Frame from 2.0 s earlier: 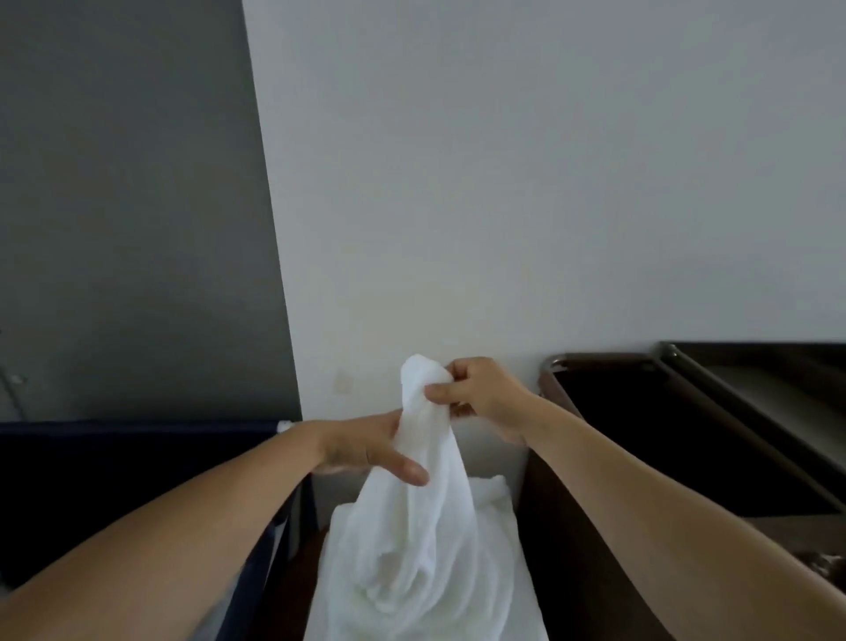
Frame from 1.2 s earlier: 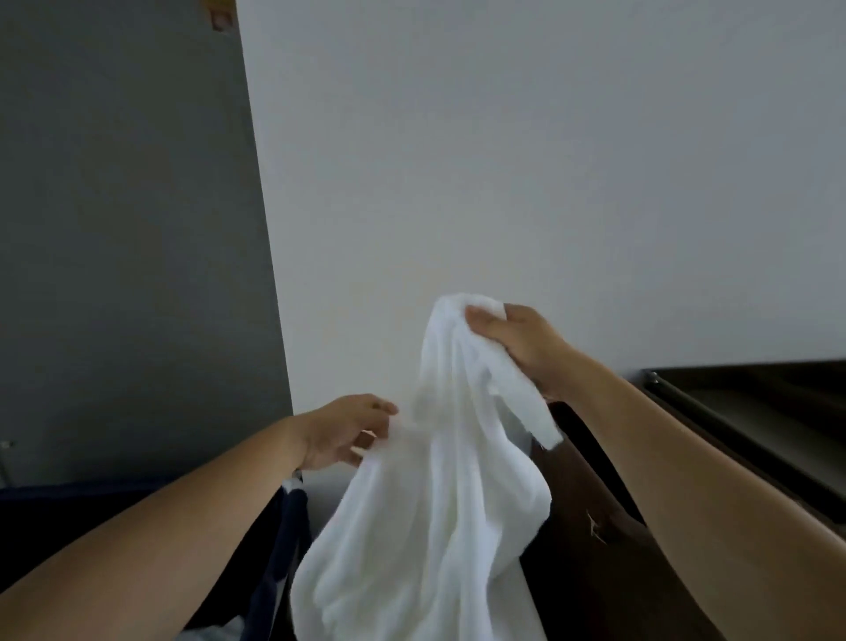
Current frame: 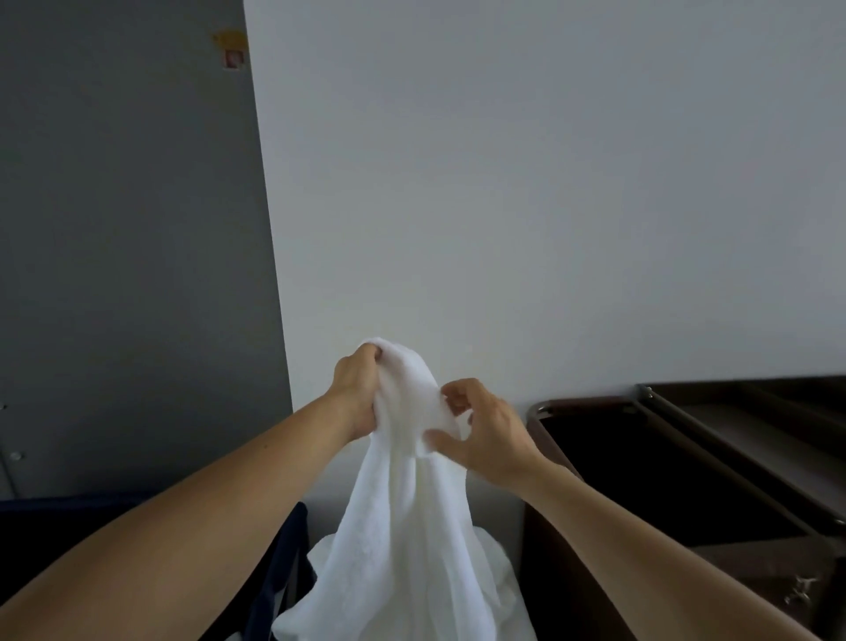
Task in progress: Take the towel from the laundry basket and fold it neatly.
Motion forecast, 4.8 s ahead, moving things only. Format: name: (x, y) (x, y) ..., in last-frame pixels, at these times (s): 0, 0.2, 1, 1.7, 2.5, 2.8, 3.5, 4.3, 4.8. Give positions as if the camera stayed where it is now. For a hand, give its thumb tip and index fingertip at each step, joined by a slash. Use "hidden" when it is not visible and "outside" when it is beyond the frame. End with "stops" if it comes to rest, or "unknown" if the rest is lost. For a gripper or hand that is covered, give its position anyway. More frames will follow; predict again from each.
white towel: (407, 515) (406, 518) (430, 491) (469, 464) (410, 490) (440, 435) (420, 482) (425, 465) (399, 502)
left hand: (380, 352)/(393, 360) (388, 355)/(403, 370) (387, 392)/(378, 413) (415, 418)/(407, 418) (434, 353)/(417, 369) (405, 427)/(408, 434) (409, 395)/(398, 411) (380, 428)/(377, 445) (398, 395)/(383, 408)
right hand: (421, 436)/(440, 391) (437, 418)/(449, 429) (506, 302)/(509, 325) (531, 249)/(530, 279) (429, 356)/(437, 381) (460, 221)/(471, 249) (449, 307)/(462, 331) (463, 267)/(473, 295) (437, 345)/(450, 368)

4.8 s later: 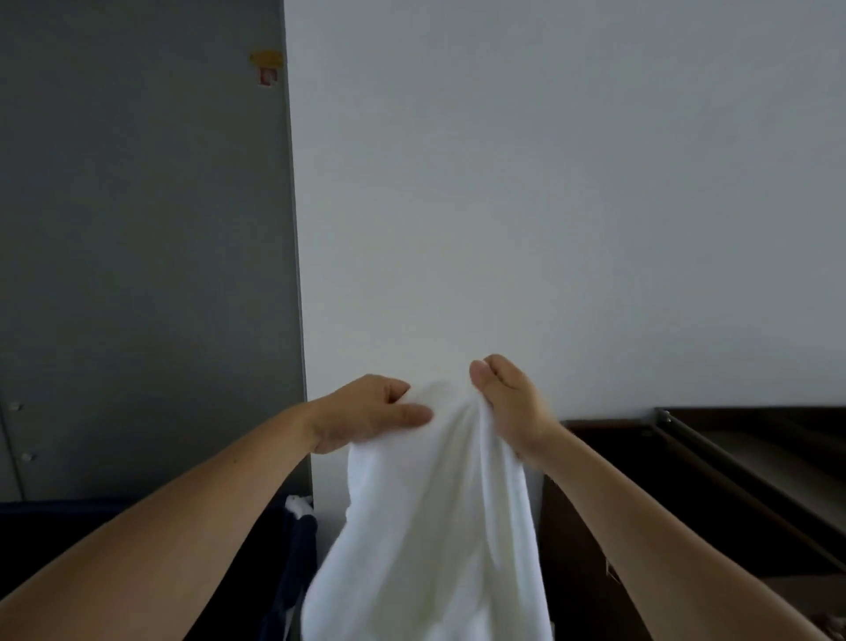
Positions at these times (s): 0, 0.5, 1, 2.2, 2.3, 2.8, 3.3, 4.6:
white towel: (434, 522) (433, 506) (437, 492) (432, 448) (436, 410) (468, 351) (445, 366) (415, 442)
left hand: (434, 413)/(416, 426) (436, 392)/(432, 407) (379, 381)/(390, 397) (405, 307)/(418, 319) (395, 261)/(405, 277) (380, 194)/(385, 209) (405, 194)/(408, 214) (347, 236)/(340, 257)
right hand: (471, 364)/(486, 388) (438, 377)/(438, 400) (476, 357)/(485, 378) (423, 394)/(424, 377) (426, 340)/(442, 329) (473, 252)/(495, 246) (476, 360)/(500, 330) (506, 449)/(511, 466)

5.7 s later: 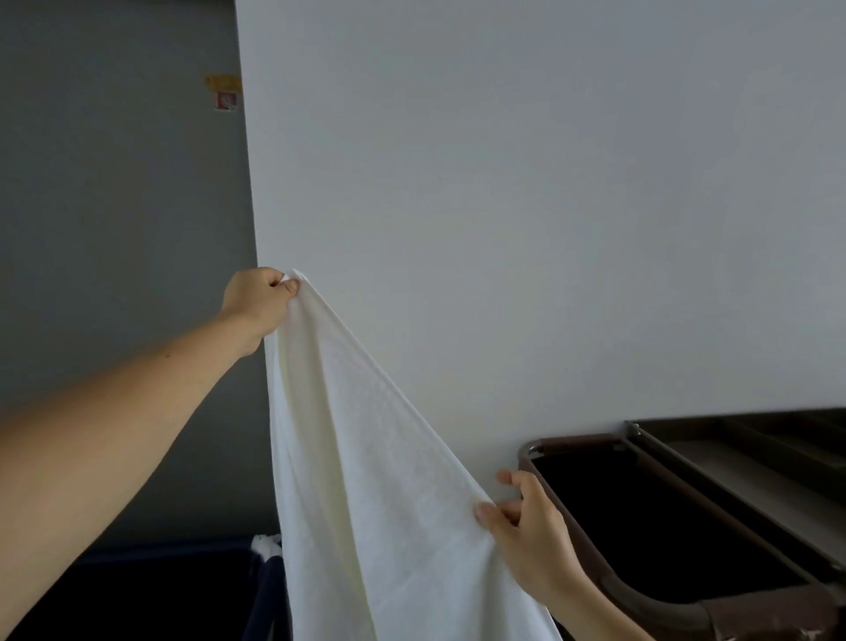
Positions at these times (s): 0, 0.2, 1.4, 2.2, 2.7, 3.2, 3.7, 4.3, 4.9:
white towel: (377, 496) (374, 498) (372, 512) (410, 483) (408, 569) (422, 613) (406, 598) (391, 511) (385, 359)
left hand: (290, 281)/(283, 299) (273, 305)/(265, 288) (317, 340)/(301, 361) (314, 321)/(311, 341) (361, 414)/(351, 383) (444, 458)/(432, 486) (398, 430)/(406, 428) (361, 322)/(365, 325) (197, 202)/(202, 216)
right hand: (476, 508)/(489, 497) (485, 495)/(500, 518) (515, 477)/(502, 466) (547, 410)/(557, 400) (510, 474)/(505, 470) (452, 452)/(442, 454) (468, 482)/(459, 464) (476, 545)/(483, 540) (486, 155)/(517, 173)

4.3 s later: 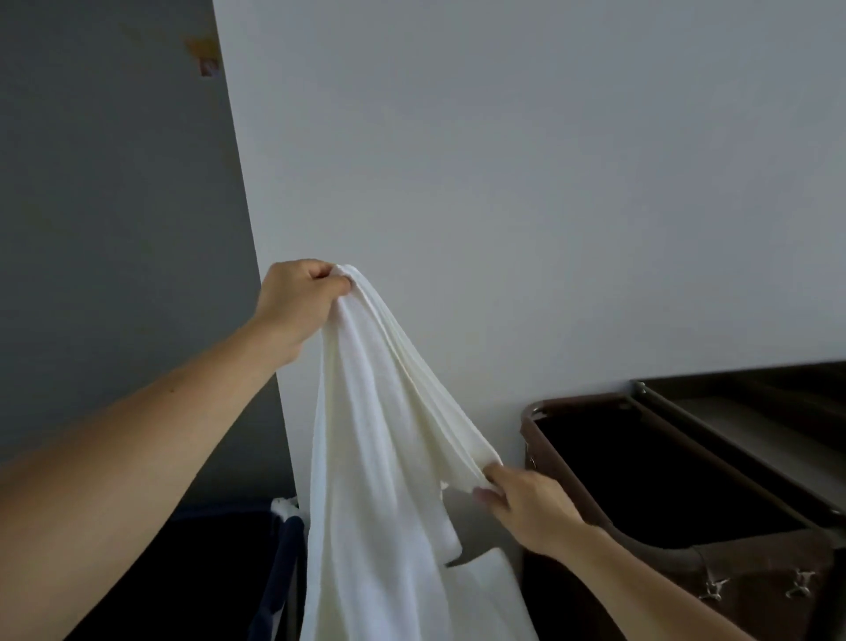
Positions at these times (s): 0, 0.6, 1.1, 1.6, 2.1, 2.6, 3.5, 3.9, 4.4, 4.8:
white towel: (386, 463) (377, 321) (375, 344) (395, 380) (396, 328) (403, 520) outside outside outside outside
left hand: (347, 281)/(351, 285) (173, 166)/(180, 181) (185, 196)/(193, 200) (234, 217)/(239, 225) (226, 157)/(229, 168) (167, 376)/(175, 386) (320, 599)/(323, 605) (340, 612)/(329, 617) (336, 582)/(329, 583) (336, 640)/outside
right hand: (472, 493)/(479, 488) (463, 96)/(497, 113) (493, 136)/(524, 144) (495, 190)/(503, 195) (517, 153)/(518, 153) (570, 333)/(580, 340) (507, 580)/(513, 571) (508, 613)/(519, 614) (507, 582)/(517, 582) (510, 623)/(528, 617)

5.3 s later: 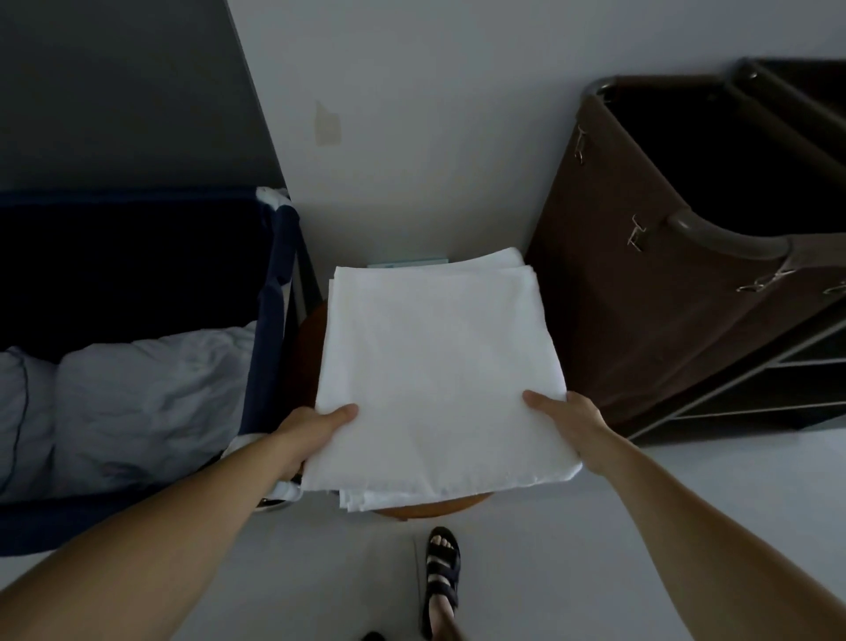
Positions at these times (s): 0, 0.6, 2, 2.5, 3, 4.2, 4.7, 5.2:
white towel: (439, 381) (439, 283) (442, 337) stops
white towel: (211, 390) (211, 390) (211, 390) (211, 390) (211, 390) (217, 403) (166, 299) (186, 9)
left hand: (359, 403)/(339, 424) (343, 235)/(341, 224) (397, 357)/(364, 313) (400, 362)/(381, 323) (152, 324)/(108, 295) (158, 375)/(155, 360) (162, 256)/(145, 220) outside
right hand: (521, 394)/(541, 402) (540, 238)/(552, 225) (501, 349)/(521, 302) (472, 343)/(486, 308) (207, 304)/(216, 260) (182, 383)/(196, 380) (155, 215)/(162, 218) outside

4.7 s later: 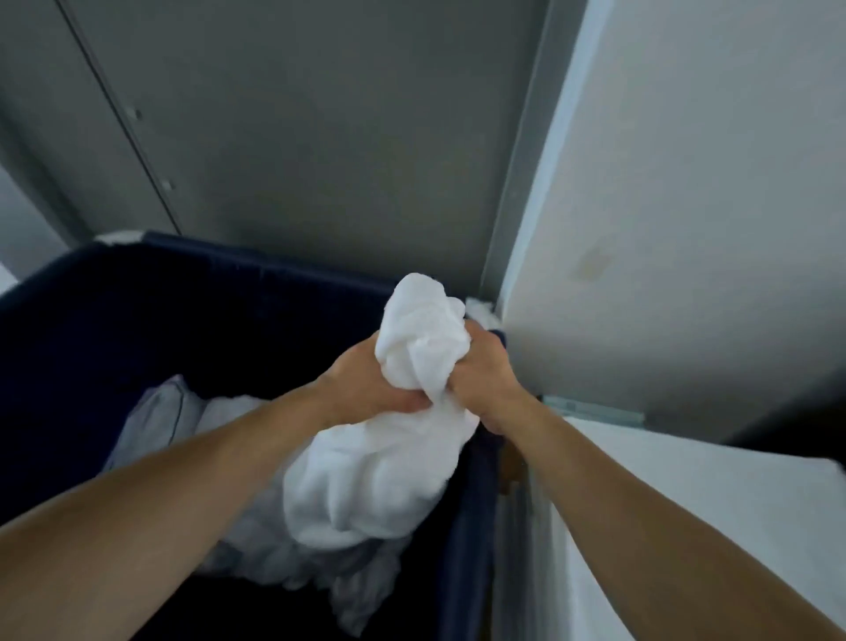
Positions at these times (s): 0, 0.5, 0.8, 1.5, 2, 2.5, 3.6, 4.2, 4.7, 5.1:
white towel: (390, 436) outside hidden outside outside hidden outside outside outside outside

